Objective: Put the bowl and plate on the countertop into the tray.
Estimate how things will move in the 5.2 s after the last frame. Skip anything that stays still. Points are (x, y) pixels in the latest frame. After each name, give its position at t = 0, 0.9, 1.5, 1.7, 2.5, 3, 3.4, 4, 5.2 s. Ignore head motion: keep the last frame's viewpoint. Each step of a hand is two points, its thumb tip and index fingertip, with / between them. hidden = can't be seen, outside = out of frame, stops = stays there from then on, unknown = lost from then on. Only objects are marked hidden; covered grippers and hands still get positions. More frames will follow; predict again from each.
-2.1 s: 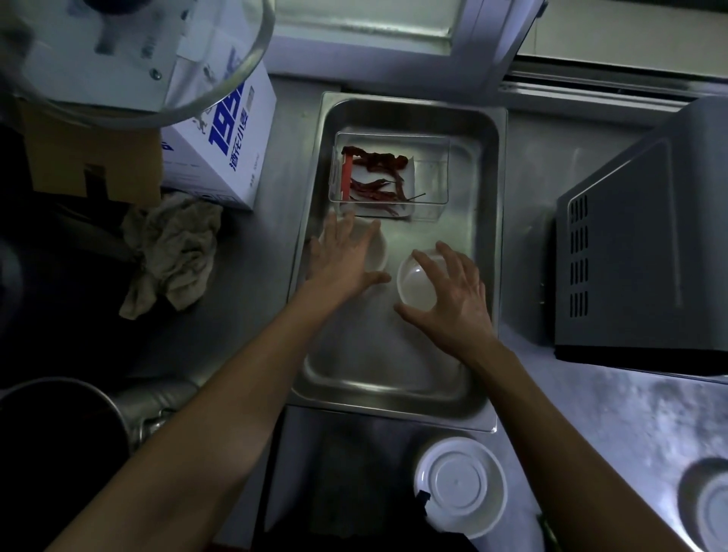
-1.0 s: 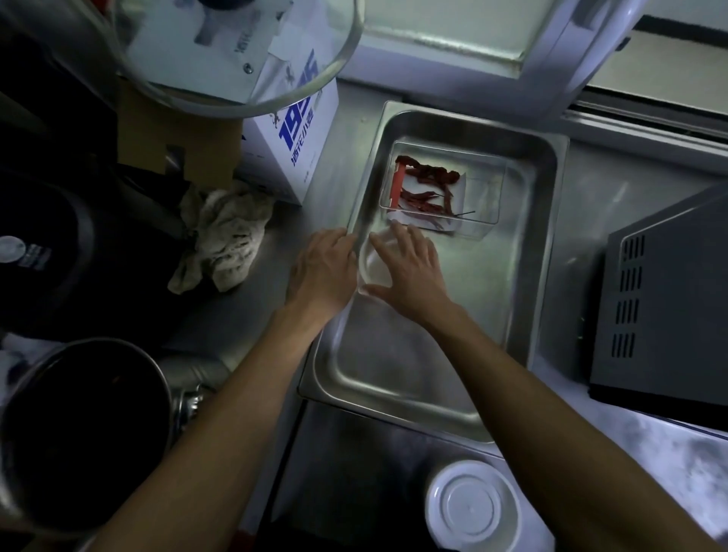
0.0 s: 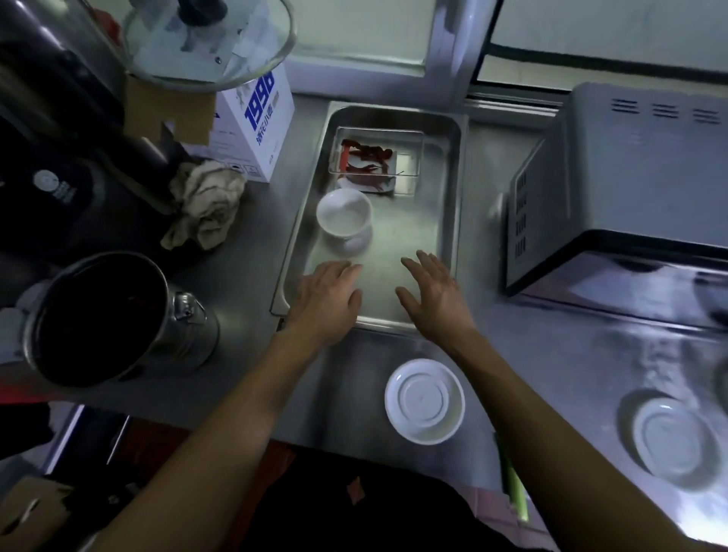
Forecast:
small white plate: (424, 401) (424, 401) (427, 396) (428, 395) (444, 431) (533, 436) (595, 422) (595, 413) (419, 307)
small white plate: (675, 442) (675, 442) (675, 442) (675, 442) (675, 442) (675, 442) (675, 442) (665, 438) (525, 360)
left hand: (355, 293)/(353, 270) (419, 442)/(430, 402) (450, 455)/(465, 389) (449, 452)/(464, 387) (464, 501)/(486, 422) (555, 510)/(590, 433) (633, 489)/(659, 415) (639, 478)/(651, 401) (465, 344)/(442, 275)
right hand: (400, 292)/(407, 262) (460, 471)/(472, 440) (475, 482)/(487, 452) (474, 484)/(486, 455) (504, 519)/(514, 479) (588, 508)/(625, 478) (650, 472)/(692, 441) (630, 458)/(674, 401) (493, 400)/(524, 326)

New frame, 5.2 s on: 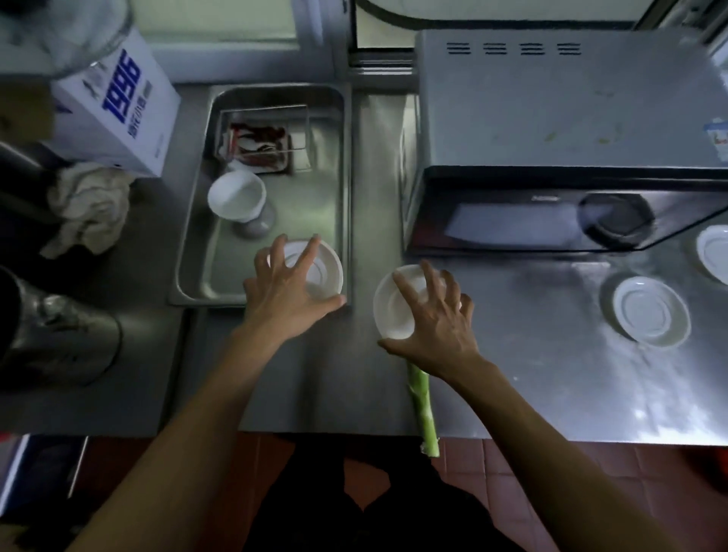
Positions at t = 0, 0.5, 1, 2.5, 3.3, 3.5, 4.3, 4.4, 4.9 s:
small white plate: (307, 272) (276, 255) (302, 249) hidden hidden hidden hidden hidden hidden
small white plate: (412, 305) (352, 266) (352, 247) (294, 253) (300, 255) stops
left hand: (346, 299)/(316, 236) (305, 276)/(288, 225) (326, 275)/(317, 223) (235, 259)/(233, 239) (319, 283)/(324, 261) (376, 301)/(381, 275) (681, 462)/(693, 421) (688, 466)/(700, 426) (685, 389)/(684, 354)
right hand: (380, 346)/(400, 272) (315, 299)/(340, 235) (315, 274)/(344, 216) (270, 280)/(281, 226) (357, 288)/(378, 252) (416, 321)/(440, 286) outside outside (725, 434)/outside

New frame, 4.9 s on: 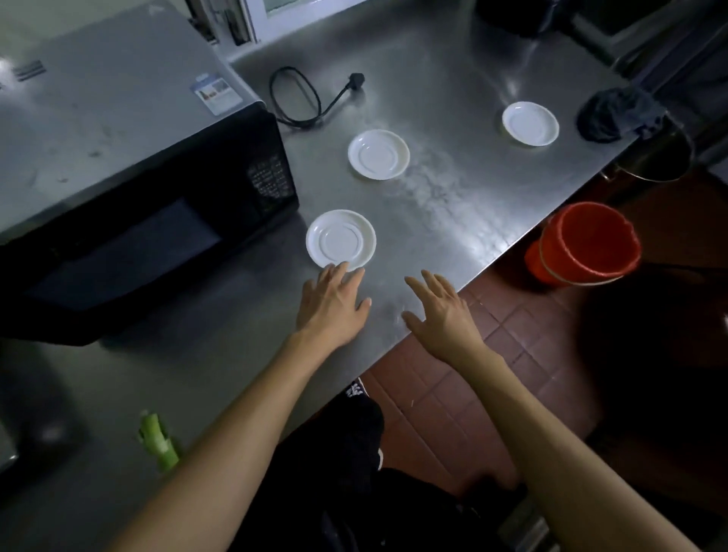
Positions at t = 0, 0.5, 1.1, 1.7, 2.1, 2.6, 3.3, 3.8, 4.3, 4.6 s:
small white plate: (340, 240) (340, 240) (346, 227) (348, 193) (351, 193) (338, 250) (262, 527) outside outside outside
small white plate: (379, 154) (379, 154) (379, 154) (377, 152) (379, 152) (380, 190) (298, 384) (187, 529) outside outside
left hand: (366, 297)/(357, 267) (367, 264)/(347, 219) (383, 234)/(352, 197) (383, 195)/(344, 167) (387, 196)/(347, 169) (377, 249)/(328, 221) (314, 473)/(221, 475) outside outside outside
right hand: (406, 313)/(411, 276) (404, 259)/(403, 227) (396, 194)/(384, 170) (373, 182)/(353, 135) (374, 181)/(353, 143) (378, 226)/(350, 180) (317, 437)/(247, 387) outside/(127, 543) outside outside

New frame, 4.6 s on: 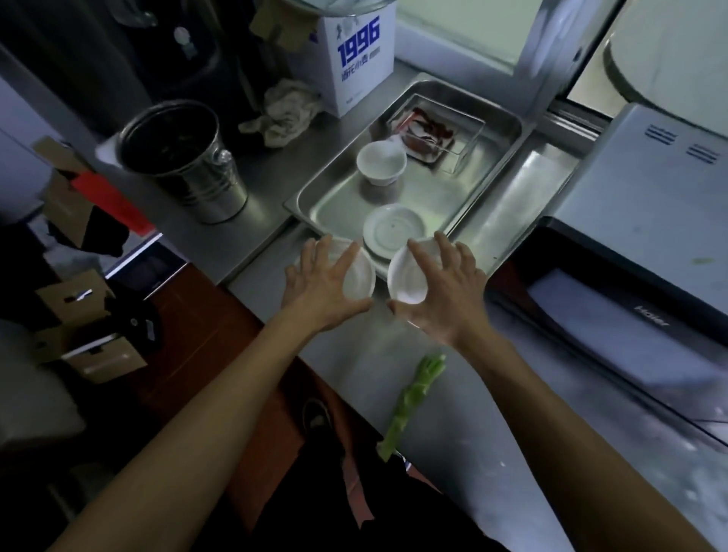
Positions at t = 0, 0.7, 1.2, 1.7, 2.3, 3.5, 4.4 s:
small white plate: (339, 273) (390, 209) (396, 215) (385, 208) hidden hidden hidden
small white plate: (424, 274) (434, 227) (433, 228) (411, 203) (383, 214) (386, 222) hidden
left hand: (372, 302)/(354, 240) (407, 251)/(421, 205) (406, 257)/(427, 218) (379, 213)/(384, 196) (347, 194)/(352, 187) (419, 275)/(435, 257) outside
right hand: (387, 305)/(414, 238) (400, 244)/(447, 214) (399, 242)/(449, 217) (379, 222)/(424, 190) (359, 232)/(391, 199) (441, 303)/(473, 281) outside

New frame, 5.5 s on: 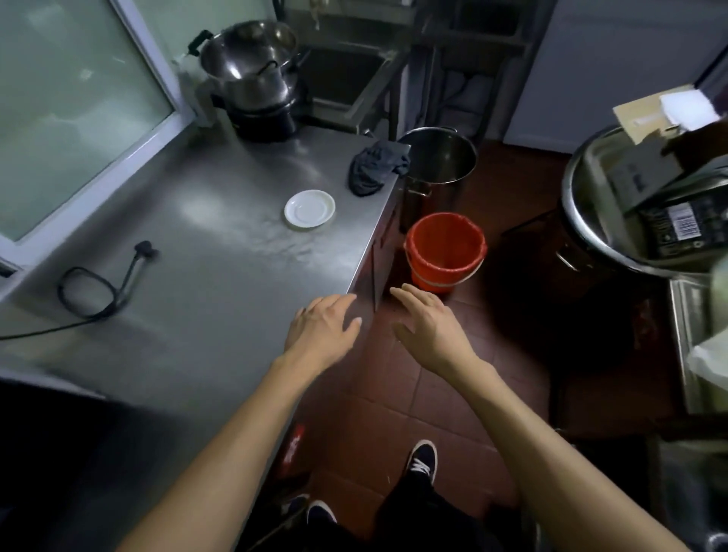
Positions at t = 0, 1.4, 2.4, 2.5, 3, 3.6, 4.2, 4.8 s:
small white plate: (309, 208) (309, 208) (304, 219) (298, 220) (272, 256) (229, 446) outside outside
left hand: (357, 316)/(351, 293) (279, 225)/(269, 221) (276, 230)/(267, 237) (276, 234)/(274, 241) (272, 292)/(250, 300) (274, 534)/outside outside outside
right hand: (398, 324)/(396, 286) (304, 226)/(293, 199) (311, 235)/(283, 225) (305, 237)/(277, 226) (287, 277)/(245, 268) (265, 478)/(191, 485) outside outside

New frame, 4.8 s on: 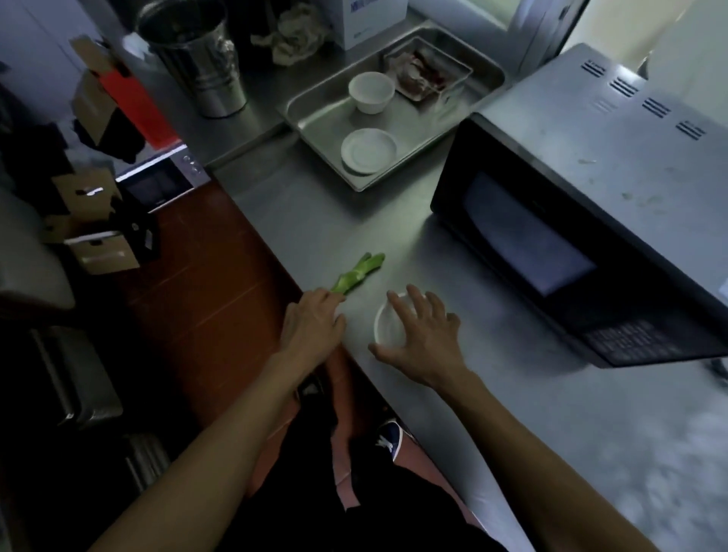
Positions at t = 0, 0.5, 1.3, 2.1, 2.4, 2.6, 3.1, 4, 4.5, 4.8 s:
small white plate: (408, 326) (392, 285) (384, 220) (358, 132) (365, 142) (365, 147) (369, 151) stops
green vegetable stalk: (350, 279) (357, 276) (330, 193) (326, 81) (332, 87) (335, 92) (344, 93) (381, 138) (366, 135) (366, 135)
left hand: (340, 315)/(340, 297) (344, 283)/(348, 269) (318, 205)/(324, 195) (310, 86)/(320, 84) (317, 89)/(324, 89) (321, 92)/(328, 93) (332, 97)/(329, 99) (370, 148)/(380, 137) (365, 164)/(373, 155) (375, 189)/(387, 173)
right hand: (372, 348)/(393, 292) (354, 292)/(388, 258) (343, 228)/(383, 189) (332, 130)/(369, 108) (335, 138)/(369, 119) (336, 141)/(370, 123) (350, 132)/(377, 116) (376, 162)/(401, 145) (385, 179)/(410, 158) (396, 209)/(425, 190)

